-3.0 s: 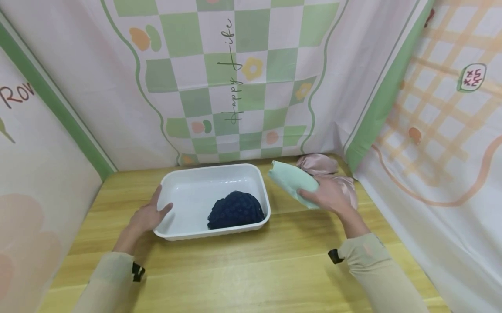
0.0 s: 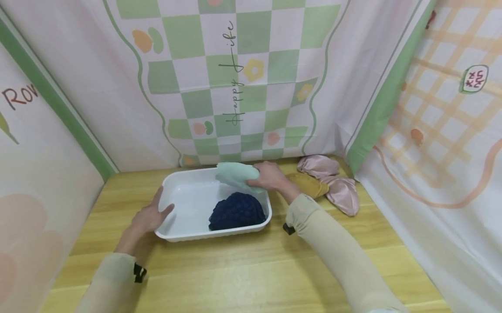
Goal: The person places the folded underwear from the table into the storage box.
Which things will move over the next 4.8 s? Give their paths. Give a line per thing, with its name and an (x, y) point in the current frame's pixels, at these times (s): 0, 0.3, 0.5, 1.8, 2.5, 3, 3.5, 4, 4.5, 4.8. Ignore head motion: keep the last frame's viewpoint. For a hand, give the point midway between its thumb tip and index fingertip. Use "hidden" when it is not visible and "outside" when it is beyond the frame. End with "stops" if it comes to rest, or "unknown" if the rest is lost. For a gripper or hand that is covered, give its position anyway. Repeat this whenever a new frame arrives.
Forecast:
mint green folded underwear: (238, 176) (236, 176) (234, 178) (234, 187) stops
right hand: (261, 179) (257, 179) (255, 180) (254, 178) (258, 170) (259, 167) (262, 165) (269, 165) (276, 164) (282, 165)

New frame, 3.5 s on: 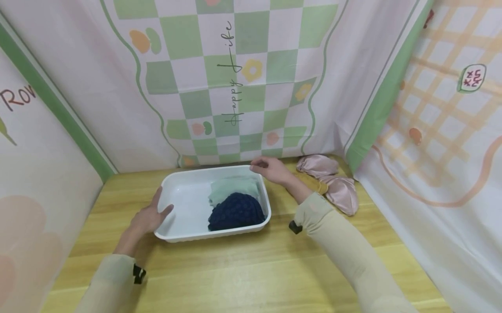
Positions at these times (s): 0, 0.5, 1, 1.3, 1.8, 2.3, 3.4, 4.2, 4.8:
right hand: (261, 165) (268, 165) (275, 164) (281, 165) (289, 163) (296, 162) (311, 165) (319, 171) (318, 175)

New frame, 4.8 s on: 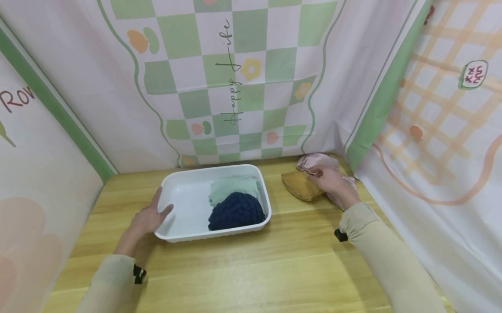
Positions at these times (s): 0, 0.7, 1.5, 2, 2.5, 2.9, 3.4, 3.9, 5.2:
mustard yellow folded underwear: (303, 186) (303, 186) (300, 185) (298, 184) (299, 182) (298, 180) (299, 175) (297, 170) (291, 163)
right hand: (319, 174) (317, 180) (315, 186) (315, 188) (315, 185) (315, 185) (314, 181) (312, 179) (305, 170)

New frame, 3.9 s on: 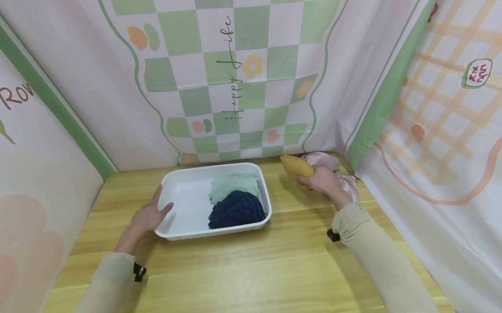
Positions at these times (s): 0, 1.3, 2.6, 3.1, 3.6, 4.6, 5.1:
mustard yellow folded underwear: (298, 169) (291, 161) (275, 158) (267, 159) (255, 161) (235, 168) (232, 173)
right hand: (313, 178) (306, 169) (293, 167) (285, 168) (272, 169) (256, 171) (253, 173)

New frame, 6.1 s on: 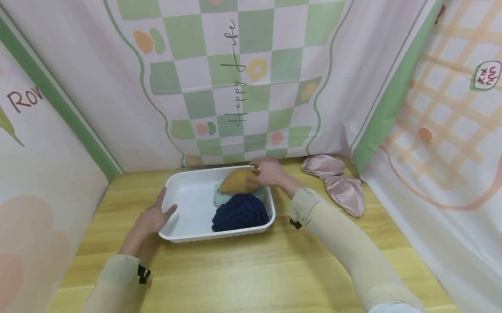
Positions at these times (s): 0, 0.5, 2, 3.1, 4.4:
right hand: (258, 171) (266, 166) (287, 160) (304, 160) (322, 159)

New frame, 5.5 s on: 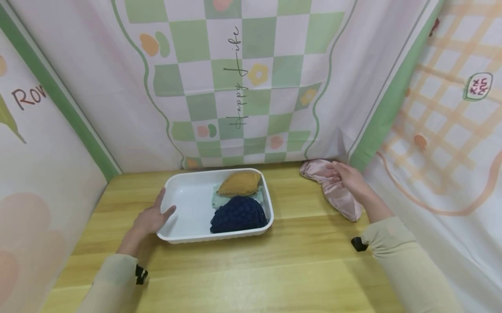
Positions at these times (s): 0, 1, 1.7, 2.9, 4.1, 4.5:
pink satin bra: (332, 184) (332, 184) (332, 184) (330, 185) (329, 180) (323, 178)
right hand: (341, 164) (353, 169) (360, 184) (353, 201) (347, 189) (337, 184)

